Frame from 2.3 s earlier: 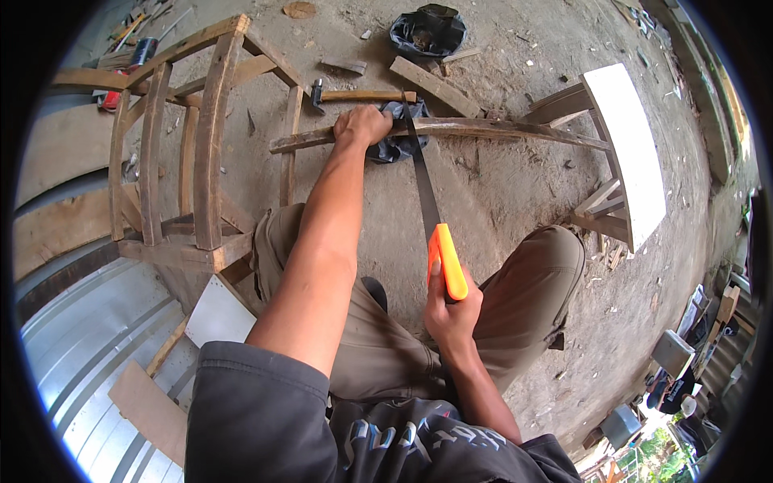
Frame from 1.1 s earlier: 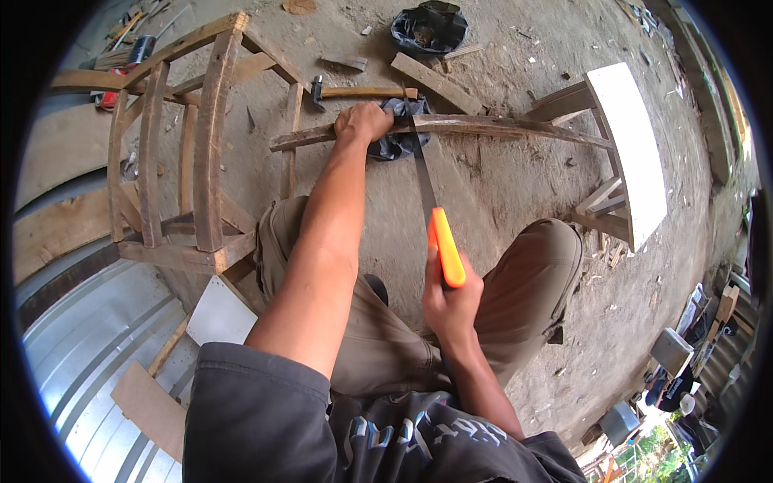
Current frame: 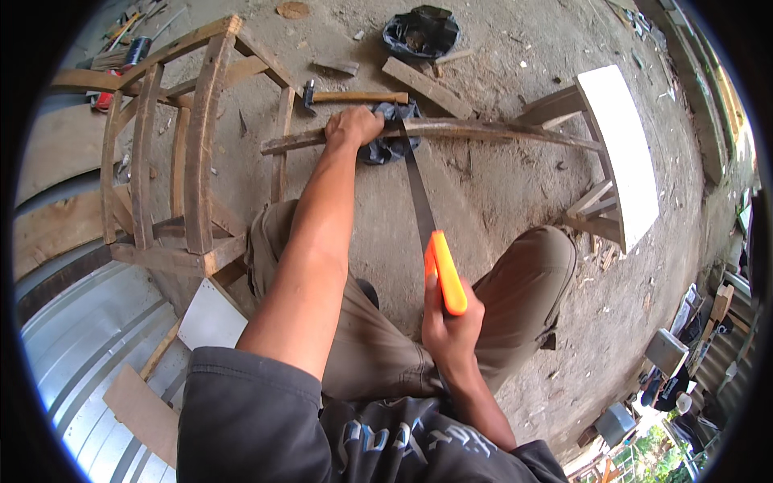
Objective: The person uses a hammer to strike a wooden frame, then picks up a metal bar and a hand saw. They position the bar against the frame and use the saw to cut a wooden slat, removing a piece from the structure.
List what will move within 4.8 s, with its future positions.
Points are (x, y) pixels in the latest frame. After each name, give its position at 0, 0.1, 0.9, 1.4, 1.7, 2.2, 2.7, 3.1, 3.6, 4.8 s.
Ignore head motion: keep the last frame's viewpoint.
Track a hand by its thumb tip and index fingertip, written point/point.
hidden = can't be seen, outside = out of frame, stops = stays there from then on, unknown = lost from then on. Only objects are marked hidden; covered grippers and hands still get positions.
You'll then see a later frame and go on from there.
hand saw with orange handle: (435, 242) (423, 198) (428, 221) (430, 221) (429, 216) (432, 231) (430, 225) (418, 170) (434, 249) (434, 265)
right hand: (426, 266)/(434, 278) (418, 242)/(426, 254) (421, 257)/(426, 266) (421, 255)/(425, 262) (424, 248)/(428, 256) (424, 252)/(428, 261) (425, 254)/(429, 260) (412, 192)/(416, 210) (424, 276)/(425, 286) (426, 295)/(426, 304)

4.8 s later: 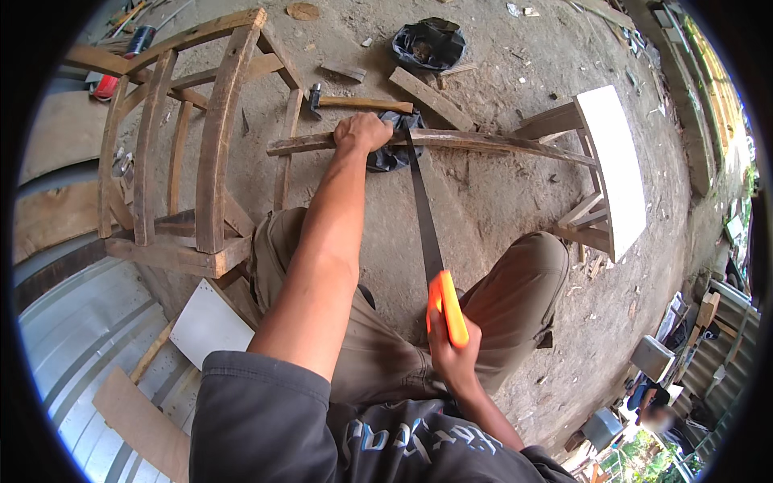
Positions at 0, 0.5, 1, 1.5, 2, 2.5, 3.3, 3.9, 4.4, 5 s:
hand saw with orange handle: (440, 274) (425, 191) (425, 144) (435, 214) (444, 276) (430, 256) (434, 249) (444, 238) (438, 262) (447, 247)
right hand: (432, 304)/(431, 312) (418, 223)/(421, 240) (417, 172)/(421, 190) (430, 247)/(430, 261) (434, 305)/(434, 310) (420, 287)/(423, 297) (429, 280)/(430, 289) (434, 271)/(437, 282) (429, 289)/(428, 301) (447, 287)/(444, 288)

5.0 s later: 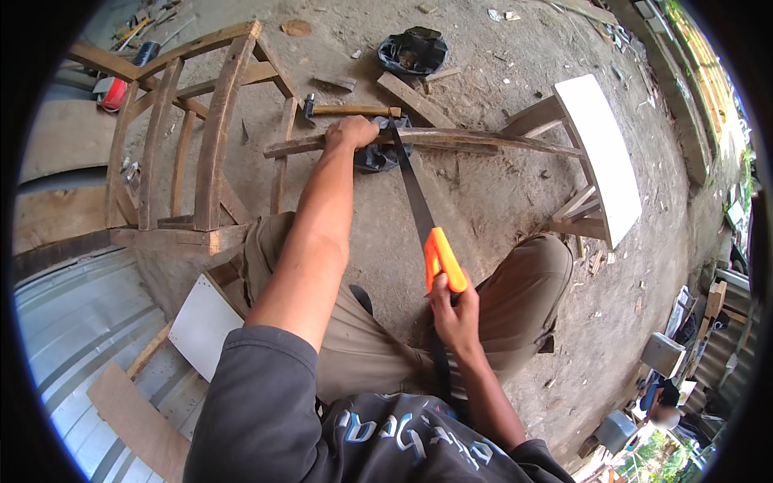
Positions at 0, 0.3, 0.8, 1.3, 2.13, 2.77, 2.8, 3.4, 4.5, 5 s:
hand saw with orange handle: (434, 237) (426, 240) (406, 141) (398, 264) (431, 250) (433, 253) (436, 243) (419, 209) (433, 247) (427, 257)
right hand: (436, 275)/(434, 278) (420, 283)/(431, 281) (404, 164)/(412, 169) (400, 312)/(404, 308) (420, 296)/(428, 301) (422, 296)/(432, 301) (417, 282)/(426, 287) (415, 245)/(417, 255) (424, 281)/(425, 289) (419, 289)/(419, 293)

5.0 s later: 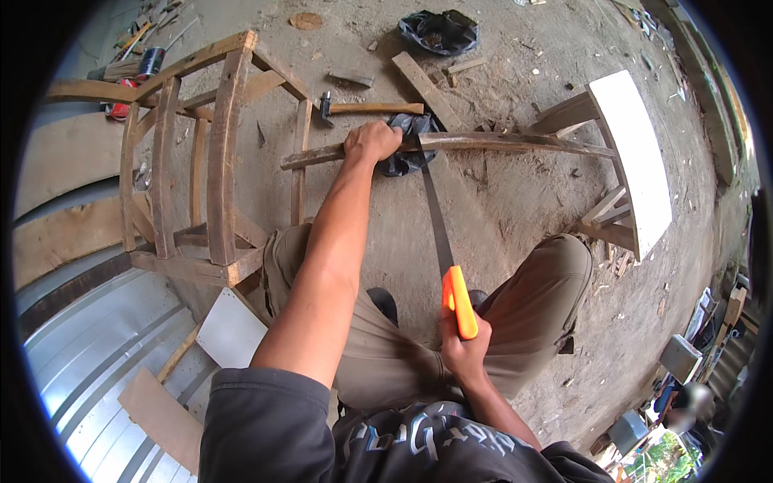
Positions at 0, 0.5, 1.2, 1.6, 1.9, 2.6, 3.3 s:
hand saw with orange handle: (452, 272) (444, 253) (455, 256) (445, 259) (431, 161) (430, 171) (444, 292)
right hand: (442, 306)/(443, 308) (434, 286)/(434, 292) (446, 279)/(447, 295) (434, 290)/(440, 300) (423, 200)/(430, 211) (421, 209)/(425, 215) (434, 321)/(436, 327)

